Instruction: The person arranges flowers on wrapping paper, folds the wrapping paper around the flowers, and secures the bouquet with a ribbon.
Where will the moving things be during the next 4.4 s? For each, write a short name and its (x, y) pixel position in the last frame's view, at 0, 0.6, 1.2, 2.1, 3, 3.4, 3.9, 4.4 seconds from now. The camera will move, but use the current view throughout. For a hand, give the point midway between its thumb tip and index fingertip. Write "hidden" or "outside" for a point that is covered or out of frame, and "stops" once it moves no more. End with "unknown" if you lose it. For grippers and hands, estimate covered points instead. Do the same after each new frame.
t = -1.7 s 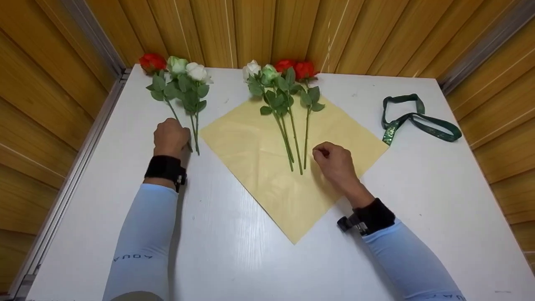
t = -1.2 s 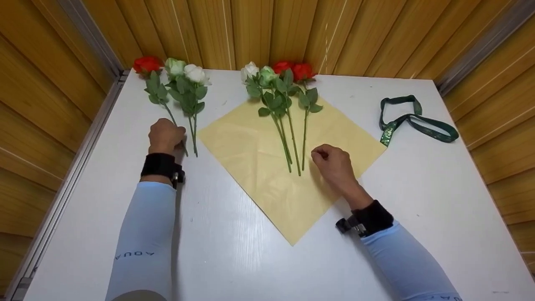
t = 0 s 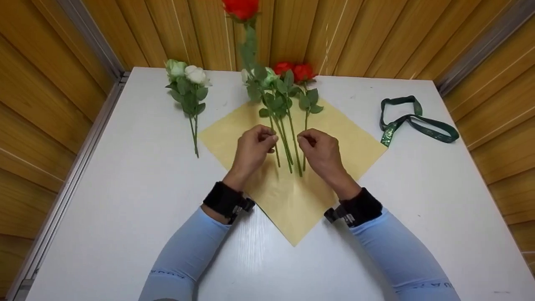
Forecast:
red rose: (253, 63) (293, 76) (302, 86) (299, 96) stops
left hand: (281, 139) (307, 151) (280, 153) (282, 158) (282, 159) (278, 154) (244, 136) (197, 131)
right hand: (303, 140) (305, 137) (310, 131) (307, 140) (306, 139) (309, 136) (310, 140) (310, 144)

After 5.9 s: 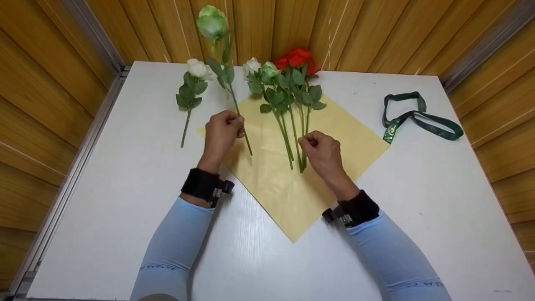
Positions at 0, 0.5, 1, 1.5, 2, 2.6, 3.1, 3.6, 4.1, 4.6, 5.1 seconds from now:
pale green rose: (227, 77) (269, 85) (280, 90) (281, 94) stops
white rose: (191, 96) (191, 96) (191, 96) (191, 96) (191, 96) (191, 96) (191, 96) (191, 96) (191, 96) (190, 96) (184, 82)
left hand: (247, 122) (282, 136) (294, 132) (296, 131) (294, 135) (291, 135) (288, 132) (238, 125) (181, 131) (186, 137) (201, 125)

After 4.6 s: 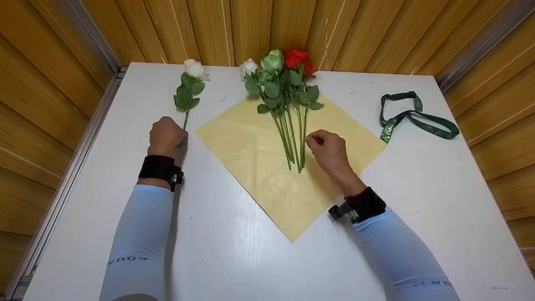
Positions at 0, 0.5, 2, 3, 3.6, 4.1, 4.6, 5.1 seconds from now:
white rose: (188, 97) (181, 83) (296, 77) (287, 90) stops
left hand: (184, 138) (199, 126) (279, 154) (277, 158) (262, 184) (269, 192) (267, 178) (260, 153)
right hand: (311, 142) (310, 140) (299, 111) (295, 122) (318, 156) (324, 180) (331, 191) (344, 165)

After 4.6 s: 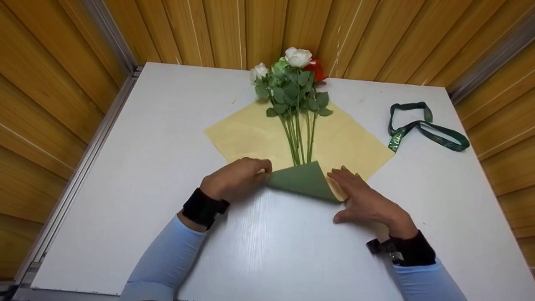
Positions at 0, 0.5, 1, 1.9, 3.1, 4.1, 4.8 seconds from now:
left hand: (272, 180) (267, 156) (262, 171) (258, 168) (254, 165) (297, 191) unknown
right hand: (336, 198) (350, 172) (349, 175) (350, 176) (365, 180) (308, 188) (347, 196)

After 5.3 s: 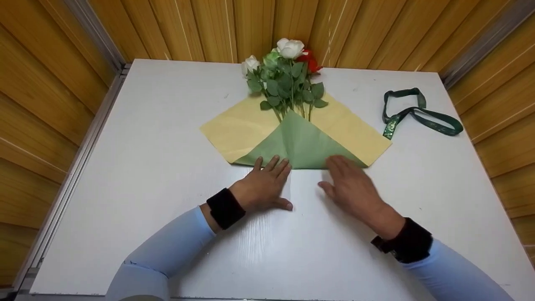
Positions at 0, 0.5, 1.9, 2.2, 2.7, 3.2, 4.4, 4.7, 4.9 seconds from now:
right hand: (332, 175) (313, 187) (343, 187) (362, 174) (296, 157) stops

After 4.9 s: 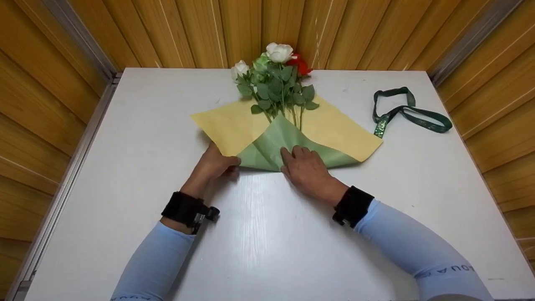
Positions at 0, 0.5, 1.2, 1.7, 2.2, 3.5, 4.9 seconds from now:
yellow and green wrapping paper: (287, 137) (287, 135) (294, 134) (301, 126) stops
left hand: (240, 157) (251, 150) (268, 139) (298, 136) (305, 140) (292, 162) (287, 183)
right hand: (288, 161) (275, 178) (280, 177) (280, 177) (281, 181) (299, 175) (302, 154)

